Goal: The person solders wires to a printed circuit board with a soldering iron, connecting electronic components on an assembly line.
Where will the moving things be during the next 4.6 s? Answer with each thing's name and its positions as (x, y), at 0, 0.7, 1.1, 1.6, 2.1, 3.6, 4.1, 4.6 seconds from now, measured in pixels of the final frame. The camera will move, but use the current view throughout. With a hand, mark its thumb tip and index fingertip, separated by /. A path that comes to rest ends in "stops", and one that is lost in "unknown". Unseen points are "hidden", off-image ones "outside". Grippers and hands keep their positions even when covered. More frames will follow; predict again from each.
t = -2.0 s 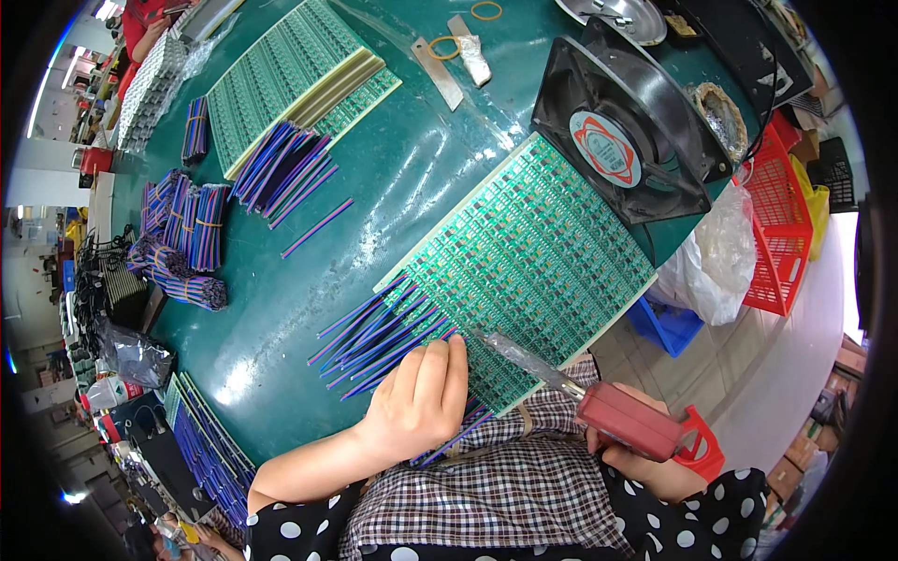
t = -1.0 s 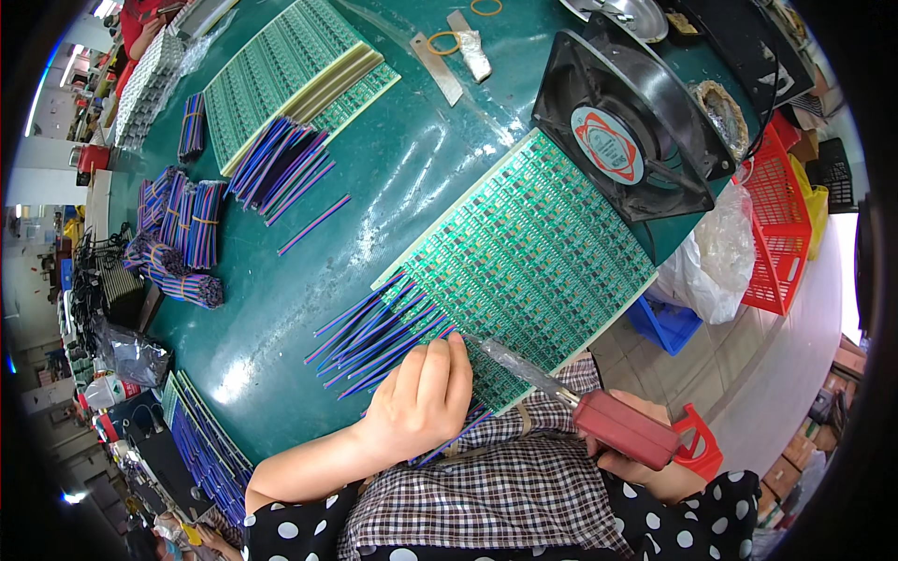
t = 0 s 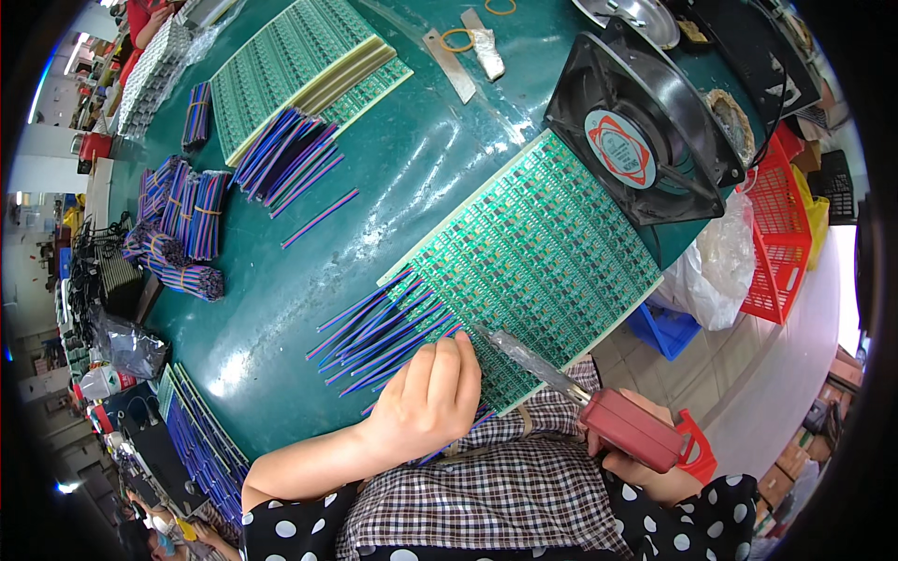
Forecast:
red soldering gun: (620, 422) (625, 413) (631, 403) (643, 407) (628, 420) (613, 433) stops
blue and purple ribbon wire: (455, 331) (455, 328) (420, 375) (420, 375) hidden hidden hidden hidden
blue and purple ribbon wire: (320, 217) (320, 217) (354, 197) (404, 266) (460, 340) stops
left hand: (451, 355)/(454, 339) (449, 369)/(463, 335) (348, 215)/(343, 196) (409, 317)/(417, 297) (454, 369)/(461, 344) (458, 362)/(462, 343) stops
right hand: (582, 469)/(595, 399) (585, 463)/(601, 388) (584, 441)/(610, 378) (605, 450)/(622, 377) (594, 463)/(606, 393) (573, 478)/(594, 410) (575, 476)/(597, 408) (582, 477)/(596, 407)

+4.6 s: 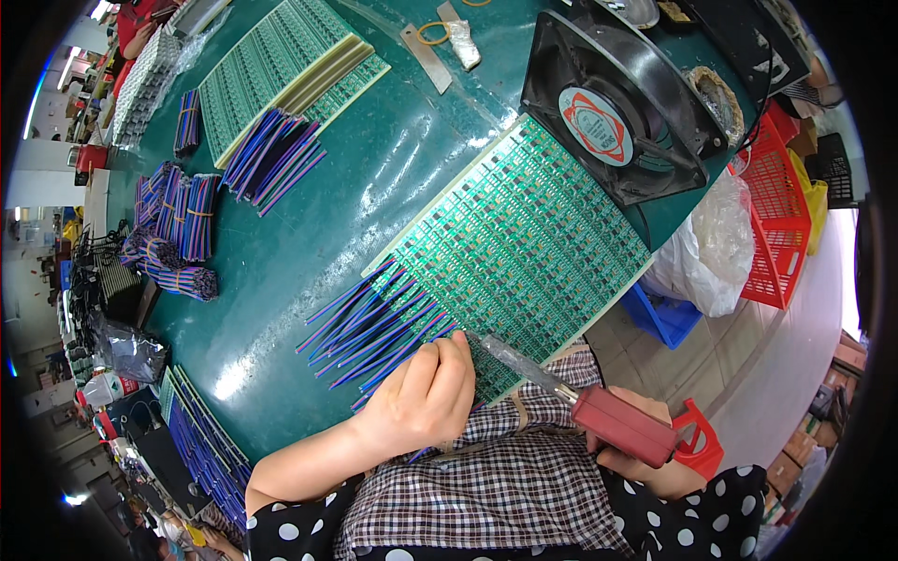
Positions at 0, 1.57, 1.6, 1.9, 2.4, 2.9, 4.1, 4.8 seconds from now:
red soldering gun: (613, 421) (641, 411) (642, 412) (623, 414) (625, 412) (637, 404) (620, 420) (614, 426)
blue and purple ribbon wire: hidden (467, 362) (467, 365) (457, 334) (462, 332) (444, 369) (460, 336) (459, 337)
left hand: (445, 354)/(453, 336) (431, 363)/(440, 338) (441, 385)/(450, 359) (441, 374)/(455, 335) (443, 369)/(459, 337) (455, 381)/(445, 343) (449, 363)/(460, 339) (449, 363)/(462, 341)
right hand: (580, 468)/(592, 396) (605, 459)/(609, 392) (603, 464)/(607, 393) (584, 462)/(598, 390) (582, 459)/(600, 388) (590, 439)/(607, 384) (586, 465)/(596, 398) (578, 471)/(602, 401)

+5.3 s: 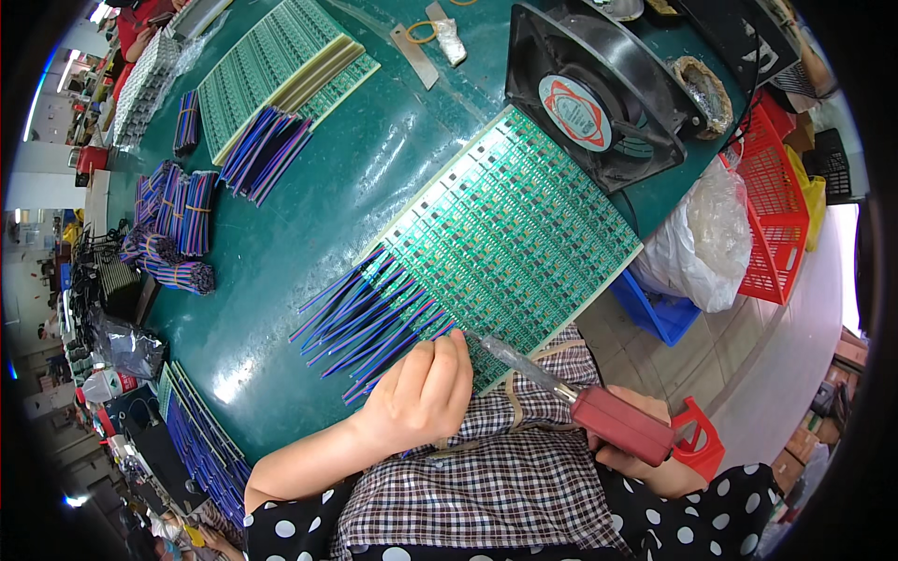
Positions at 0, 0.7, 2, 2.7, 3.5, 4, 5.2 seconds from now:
red soldering gun: (612, 421) (614, 415) (636, 392) (641, 387) (627, 414) (616, 417) (621, 421)
blue and purple ribbon wire: (450, 330) (451, 328) (420, 375) (420, 375) hidden hidden hidden
blue and purple ribbon wire: hidden hidden (299, 146) (327, 182) (459, 341) stops
left hand: (445, 353)/(451, 333) (446, 354)/(451, 335) (292, 186)/(292, 181) (313, 185)/(315, 173) (450, 370)/(456, 343) (442, 375)/(458, 339) (452, 354)/(454, 345)
right hand: (575, 465)/(594, 393) (579, 461)/(592, 392) (610, 434)/(610, 367) (613, 437)/(618, 361) (587, 457)/(602, 388) (586, 462)/(597, 393) (583, 470)/(598, 401)

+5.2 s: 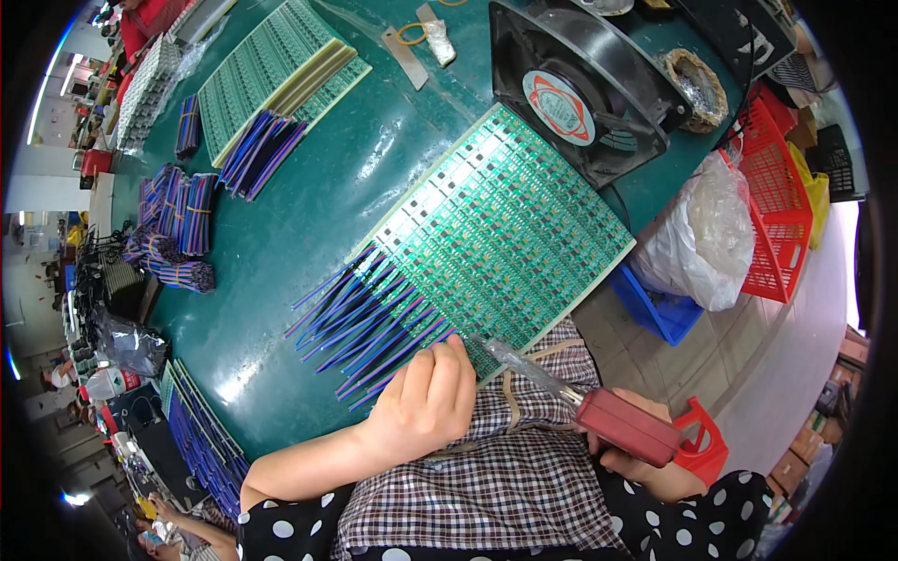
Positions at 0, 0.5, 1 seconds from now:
red soldering gun: (617, 421) (625, 417) (721, 421)
right hand: (578, 470)/(594, 400) (588, 463)/(598, 393) (669, 465)/(689, 422)

